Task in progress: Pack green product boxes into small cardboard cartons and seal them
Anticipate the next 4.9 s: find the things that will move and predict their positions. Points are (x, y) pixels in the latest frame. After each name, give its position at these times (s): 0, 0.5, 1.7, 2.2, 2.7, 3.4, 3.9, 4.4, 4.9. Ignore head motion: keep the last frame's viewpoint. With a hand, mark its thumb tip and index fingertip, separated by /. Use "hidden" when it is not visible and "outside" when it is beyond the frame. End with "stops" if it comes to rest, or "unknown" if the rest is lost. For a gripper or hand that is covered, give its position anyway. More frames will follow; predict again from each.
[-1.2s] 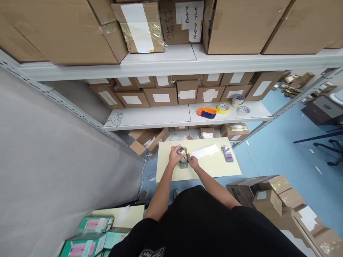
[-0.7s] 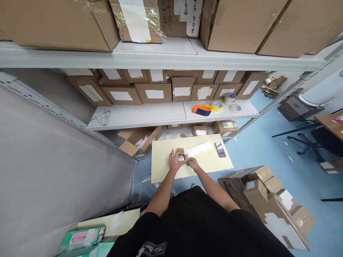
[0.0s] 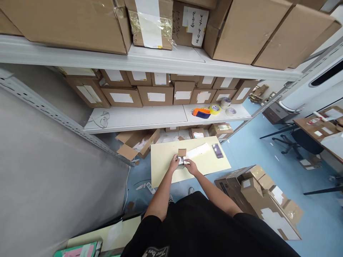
green product box with white lid: (182, 161) (182, 164) (158, 149) (156, 148) (161, 150) stops
orange and blue tape dispenser: (202, 113) (202, 113) (202, 113) (202, 113) (199, 113) (189, 118) (203, 152) (210, 161) (214, 162)
left hand: (179, 159)/(180, 155) (180, 165)/(182, 160) (156, 148)/(153, 146) (157, 146)/(153, 143) (195, 150)/(190, 146) (178, 155)/(171, 150) (190, 149)/(184, 143) (187, 156)/(180, 154) (173, 187)/(164, 182)
right hand: (185, 165)/(184, 161) (186, 166)/(185, 162) (158, 149)/(157, 149) (171, 149)/(171, 145) (205, 117)/(203, 111) (195, 123)/(193, 120) (209, 157)/(207, 155) (213, 160)/(213, 159) (194, 164)/(191, 156)

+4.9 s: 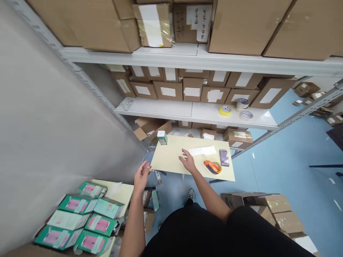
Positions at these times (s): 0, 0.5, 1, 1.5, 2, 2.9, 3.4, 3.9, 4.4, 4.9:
small brown cardboard carton: hidden outside outside outside outside outside outside (137, 210) (167, 163) (175, 158)
left hand: (149, 166)/(148, 161) outside/(66, 243) outside outside outside unknown
right hand: (180, 157)/(181, 150) (118, 206)/(121, 190) outside outside outside outside outside (173, 224)/(167, 199) (188, 181)/(187, 166) (182, 173)/(184, 164)

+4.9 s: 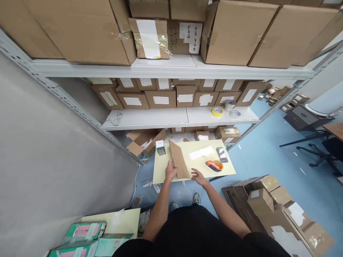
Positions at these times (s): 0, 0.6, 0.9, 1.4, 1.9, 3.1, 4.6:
small brown cardboard carton: (186, 166) (191, 158) (189, 157) (183, 156) (183, 156) (183, 158) (179, 157)
right hand: (193, 179)/(191, 169) (198, 169)/(195, 165) (199, 164)/(197, 161) (195, 158)/(196, 156) (192, 153)/(191, 154) (197, 152)/(197, 151) (189, 161)/(194, 154)

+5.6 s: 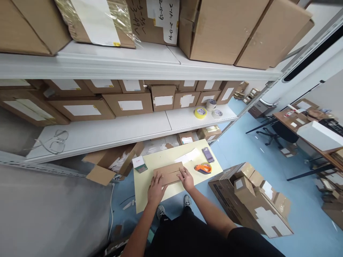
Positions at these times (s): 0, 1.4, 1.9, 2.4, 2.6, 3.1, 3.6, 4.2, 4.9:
orange and blue tape dispenser: (203, 168) (204, 167) (200, 167) (204, 166) (197, 166) (185, 170) stops
small brown cardboard carton: (169, 174) (179, 172) (181, 170) (181, 171) (181, 171) (181, 172) (185, 174) stops
left hand: (164, 184)/(163, 175) (173, 186)/(174, 171) (180, 183)/(174, 170) (179, 186)/(175, 171) (181, 187)/(176, 171) (180, 188)/(176, 171) (189, 162)/(186, 166) (191, 160)/(189, 160) (193, 162)/(183, 159)
right hand: (179, 175)/(179, 169) (200, 169)/(199, 162) (202, 173)/(202, 169) (209, 168)/(208, 166) (203, 169)/(201, 165) (192, 176)/(189, 169) stops

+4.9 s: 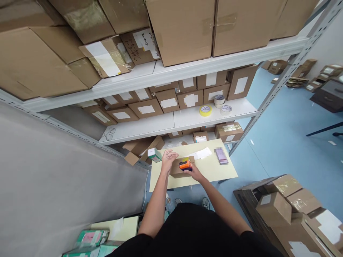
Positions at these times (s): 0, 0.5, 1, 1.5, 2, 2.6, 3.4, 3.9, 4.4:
orange and blue tape dispenser: (185, 165) (182, 164) (178, 163) (175, 164) (173, 163) (173, 164) (177, 164) (191, 161) (209, 158)
left hand: (177, 155)/(172, 151) (168, 157)/(164, 155) (166, 164)/(162, 166) (169, 166)/(166, 168) (172, 167)/(171, 169) (173, 175)/(172, 161) stops
right hand: (184, 171)/(183, 163) (183, 168)/(183, 164) (178, 165)/(183, 163) (175, 166)/(180, 163) (174, 165)/(180, 163) (175, 166)/(180, 163) (177, 168)/(184, 162) (190, 164)/(197, 159) (207, 161)/(214, 156)

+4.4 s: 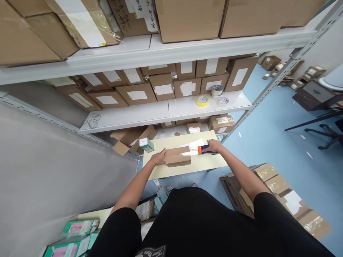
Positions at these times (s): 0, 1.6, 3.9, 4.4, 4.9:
orange and blue tape dispenser: (204, 149) (202, 151) (203, 161) stops
small brown cardboard carton: (177, 156) (179, 156) (163, 154) (164, 156) (166, 158)
left hand: (166, 165)/(168, 151) (174, 164)/(178, 151) (155, 153)/(154, 149) (161, 166)/(157, 157) (161, 167)/(154, 155)
right hand: (202, 152)/(208, 147) (200, 154)/(204, 148) (178, 151)/(181, 149) (174, 162)/(177, 156) (178, 168)/(181, 157)

